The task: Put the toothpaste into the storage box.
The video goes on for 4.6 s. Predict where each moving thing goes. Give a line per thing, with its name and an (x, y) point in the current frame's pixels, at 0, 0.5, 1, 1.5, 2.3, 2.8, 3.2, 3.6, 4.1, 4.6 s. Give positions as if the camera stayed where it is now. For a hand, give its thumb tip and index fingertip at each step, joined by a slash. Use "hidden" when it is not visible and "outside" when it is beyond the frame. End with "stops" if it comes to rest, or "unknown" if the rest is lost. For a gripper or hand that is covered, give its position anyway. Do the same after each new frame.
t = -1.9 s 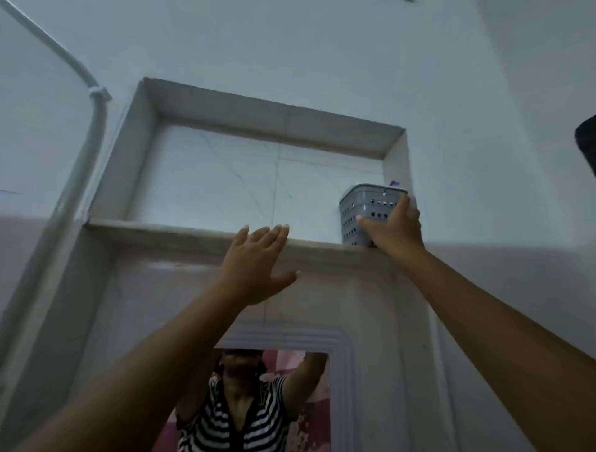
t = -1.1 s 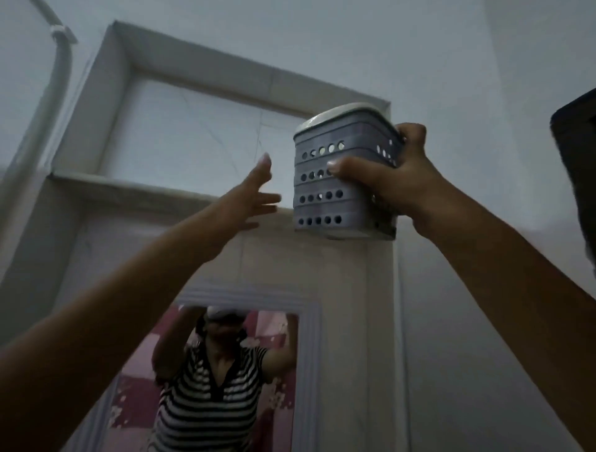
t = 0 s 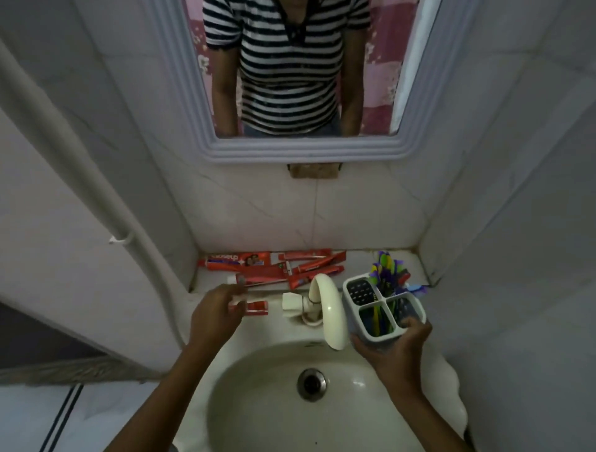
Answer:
large red Colgate toothpaste tube: (261, 276) (268, 262) (365, 246) (373, 259) (364, 289) (364, 289) (371, 290) stops
large orange-red toothpaste tube: (237, 260) (237, 260) (237, 260) (237, 260) (237, 260) (244, 272) (363, 232) (426, 293) (410, 306) (409, 307)
left hand: (242, 304)/(243, 291) (262, 274)/(265, 258) (360, 265)/(363, 239) (366, 277)/(371, 255) (309, 253)/(306, 245) (227, 290)/(234, 259) (364, 263)/(357, 236) (423, 316)/(415, 297) (307, 260)/(314, 256) (325, 264)/(319, 254)
right hand: (352, 340)/(398, 318) (346, 338)/(403, 301) (344, 338)/(402, 303) (346, 336)/(402, 304) (347, 340)/(403, 301) (345, 340)/(411, 299) (349, 336)/(423, 302) (350, 337)/(423, 299) (354, 332)/(422, 302) (348, 335)/(419, 303)

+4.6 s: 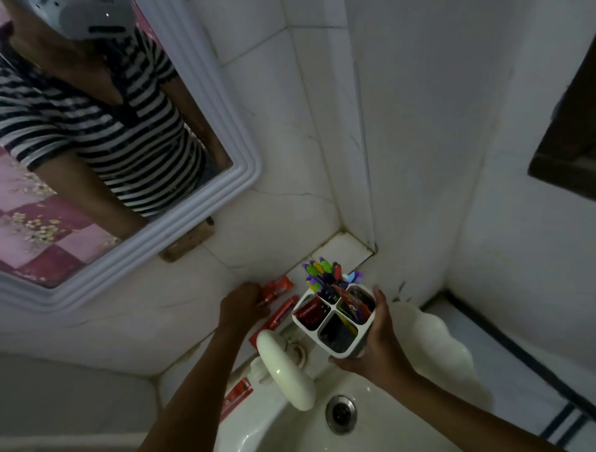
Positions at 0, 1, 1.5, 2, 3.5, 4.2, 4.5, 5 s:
large orange-red toothpaste tube: (355, 304) (354, 311) (351, 307) (351, 318) (350, 309) (352, 311) (349, 311) (350, 318)
small red toothpaste tube: (275, 320) (275, 320) (277, 307) (277, 301) hidden hidden hidden hidden
small red toothpaste tube: (251, 313) (251, 313) (251, 313) (251, 313) (252, 287) hidden hidden hidden
small red toothpaste tube: (233, 399) (233, 399) (233, 399) (233, 399) (233, 399) (233, 399) (228, 404) (222, 314)
left hand: (274, 302)/(264, 295) (277, 289)/(277, 286) (276, 317)/(271, 305) (283, 307)/(279, 291) (269, 300)/(250, 285) (263, 301)/(256, 287) (239, 400)/(227, 383) (238, 318)/(224, 307)

